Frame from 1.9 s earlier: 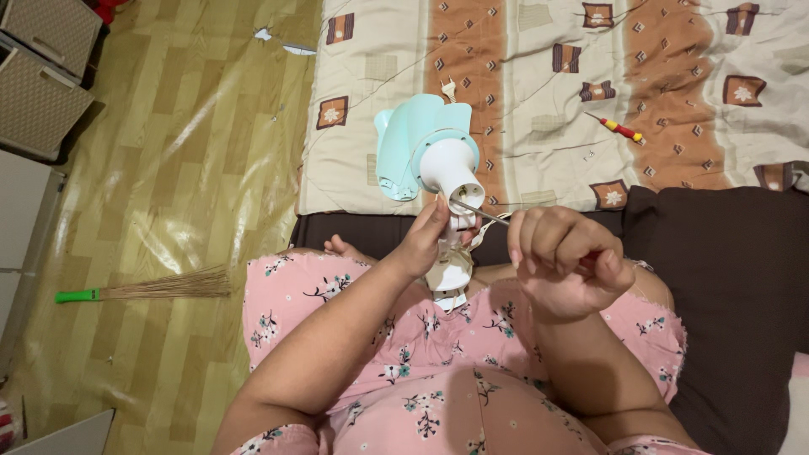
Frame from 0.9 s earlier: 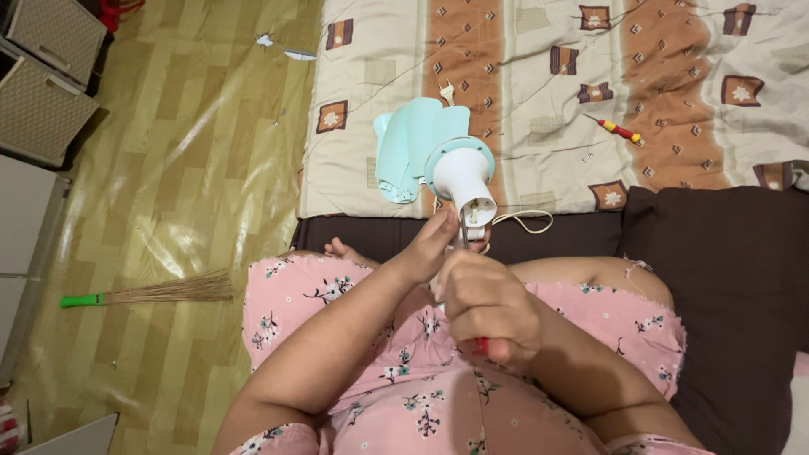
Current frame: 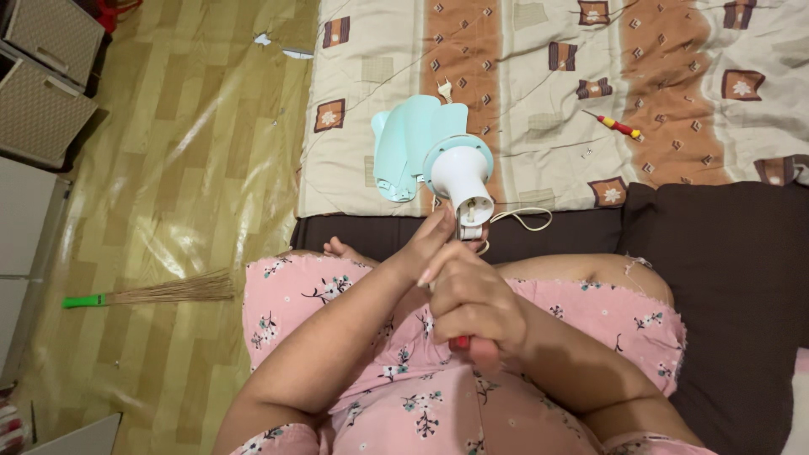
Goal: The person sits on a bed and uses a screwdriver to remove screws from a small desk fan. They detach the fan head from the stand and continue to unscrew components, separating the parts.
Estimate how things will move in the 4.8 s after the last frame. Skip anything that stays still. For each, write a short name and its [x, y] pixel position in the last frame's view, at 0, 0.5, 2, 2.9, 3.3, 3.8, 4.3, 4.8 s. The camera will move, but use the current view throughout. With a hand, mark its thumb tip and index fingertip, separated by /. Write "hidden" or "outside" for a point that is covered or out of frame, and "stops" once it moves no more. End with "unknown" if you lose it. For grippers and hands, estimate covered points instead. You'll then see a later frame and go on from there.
red-handled screwdriver: [459, 267] [460, 271] [459, 271] [457, 270] [456, 270] [564, 239] [528, 206] [591, 171]
right hand: [475, 369]/[445, 333] [451, 363]/[438, 333] [450, 354]/[451, 325] [443, 346]/[443, 331] [455, 358]/[457, 326] [506, 253]/[506, 238] [464, 220]/[464, 207] [547, 162]/[556, 164]

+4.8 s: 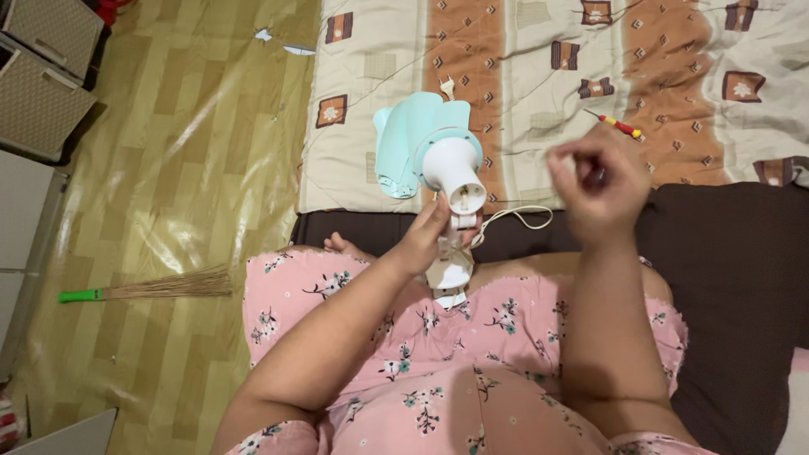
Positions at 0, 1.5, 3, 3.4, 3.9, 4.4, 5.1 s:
small white and mint desk fan: [460, 188] [450, 173] [463, 183] stops
red-handled screwdriver: [594, 169] [555, 182] [478, 234] [469, 235] [503, 229] [466, 234] [494, 227]
left hand: [441, 194]/[480, 218] [430, 176]/[467, 200] [445, 195]/[481, 210] [442, 197]/[480, 210] [441, 201]/[480, 223] [440, 195]/[478, 217] [443, 203]/[483, 217]
right hand: [550, 161]/[560, 162] [672, 198]/[621, 229] [464, 315]/[483, 298] [477, 339]/[461, 292] [530, 307]/[555, 285] [468, 334]/[460, 288] [534, 313]/[523, 268]

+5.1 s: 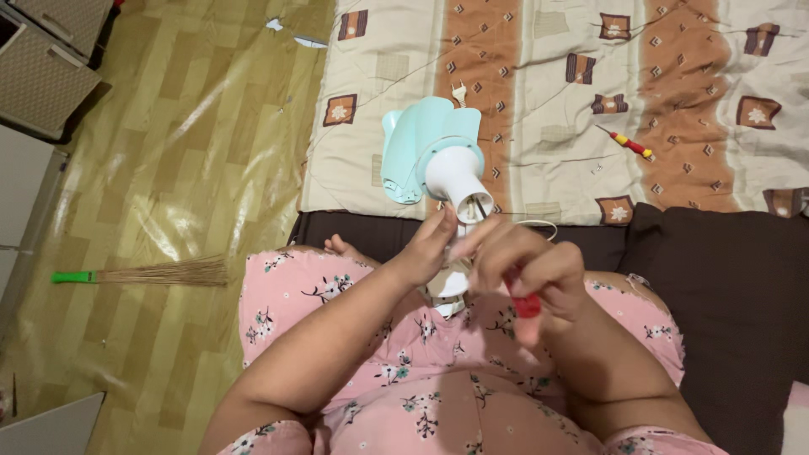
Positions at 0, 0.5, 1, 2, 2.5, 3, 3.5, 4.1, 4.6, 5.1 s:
small white and mint desk fan: [464, 195] [454, 194] [465, 202] [465, 195] [457, 191] [441, 185] [421, 178] [426, 179] [422, 170] [417, 170]
red-handled screwdriver: [497, 244] [504, 245] [510, 254] [479, 249] [485, 234] [512, 187] [487, 167] [473, 147] [454, 126] [464, 123]
left hand: [445, 210]/[483, 226] [439, 214]/[479, 228] [445, 223]/[487, 227] [445, 206]/[485, 221] [437, 198]/[474, 215] [420, 184]/[462, 204] [400, 170]/[442, 184] [401, 166]/[446, 189] [396, 152]/[438, 180] [392, 151]/[433, 180]
right hand: [533, 337]/[523, 287] [572, 310]/[521, 307] [556, 352]/[544, 313] [450, 339]/[470, 315] [516, 305]/[505, 299] [546, 190]/[542, 164] [488, 163]/[483, 188] [473, 161]/[486, 152] [451, 132]/[476, 130] [462, 124]/[480, 125]

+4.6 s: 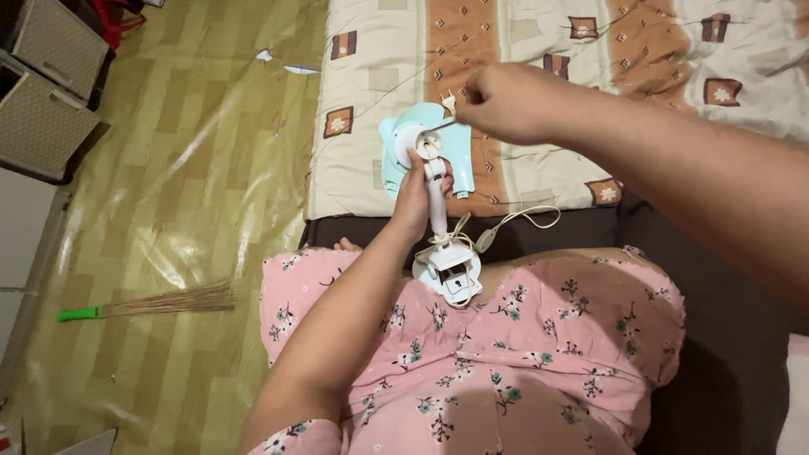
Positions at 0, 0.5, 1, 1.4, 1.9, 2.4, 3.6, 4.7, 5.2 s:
red-handled screwdriver: [464, 118] [470, 117] [465, 132] [455, 132] [463, 131] [475, 141] [473, 157] stops
left hand: [408, 151]/[448, 174] [403, 151]/[443, 175] [397, 160]/[440, 174] [407, 162]/[447, 177] [406, 161]/[449, 176] [402, 153]/[462, 175] [411, 154]/[458, 178] [417, 154]/[469, 161] [422, 155]/[466, 158]
right hand: [463, 122]/[483, 120] [470, 117]/[484, 118] [463, 129]/[489, 149] [478, 139]/[477, 127] [467, 136]/[490, 127] [478, 138]/[494, 165] [479, 166]/[479, 171] [501, 171]/[491, 148] [485, 169]/[494, 157]

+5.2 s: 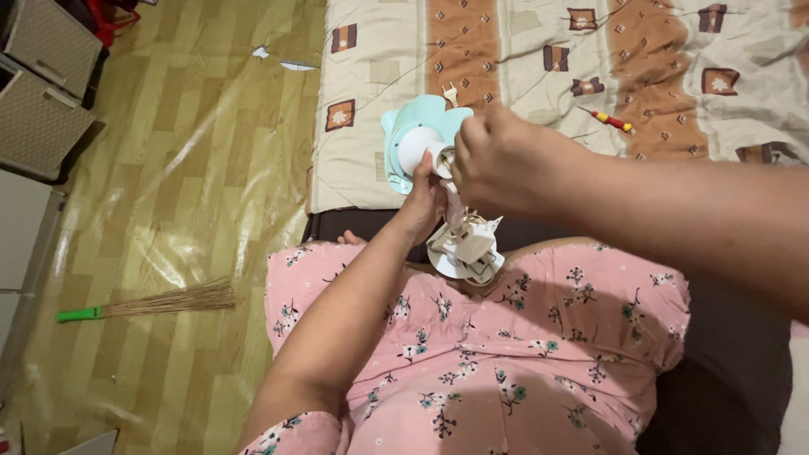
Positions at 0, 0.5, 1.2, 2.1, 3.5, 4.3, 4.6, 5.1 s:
small white and mint desk fan: [444, 174] [449, 178] [451, 179] [446, 175] [444, 181] [439, 179] [444, 186] [449, 192]
red-handled screwdriver: [478, 155] [485, 156] [487, 163] hidden [484, 167] [526, 165] [521, 207] [505, 228]
left hand: [423, 153]/[468, 156] [422, 155]/[469, 183] [428, 155]/[474, 183] [419, 156]/[467, 172] [418, 157]/[463, 180] [404, 149]/[456, 190] [408, 155]/[462, 205] [415, 163]/[469, 204]
right hand: [488, 169]/[497, 157] [483, 158]/[485, 175] [493, 175]/[496, 168] [492, 180]/[492, 161] [474, 163]/[466, 174] [503, 189]/[497, 164] [515, 212]/[509, 210] [515, 240]/[502, 215]

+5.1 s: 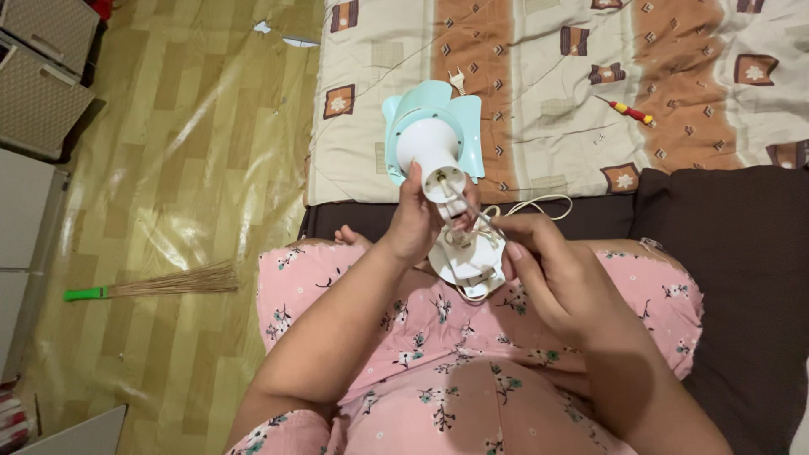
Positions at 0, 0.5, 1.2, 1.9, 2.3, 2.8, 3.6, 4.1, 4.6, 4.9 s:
small white and mint desk fan: [446, 191] [455, 192] [458, 186] [455, 184] [459, 184] [461, 184] [453, 178] stops
red-handled screwdriver: [503, 234] [514, 210] [530, 217] [524, 215] [531, 213] [556, 213] [480, 192] [482, 192] [464, 200] [475, 187]
left hand: [410, 159]/[467, 203] [419, 164]/[474, 201] [426, 163]/[481, 199] [422, 158]/[478, 197] [434, 164]/[484, 202] [439, 166]/[483, 200] [423, 153]/[473, 176] [427, 156]/[472, 186] [432, 159]/[476, 172] [431, 158]/[471, 173]
right hand: [513, 248]/[500, 220] [521, 218]/[504, 198] [539, 235]/[521, 203] [525, 227]/[508, 195] [534, 222]/[526, 198] [536, 222]/[556, 208] [530, 236]/[519, 193] [555, 207]/[512, 213] [482, 256]/[487, 216] [538, 233]/[491, 217]

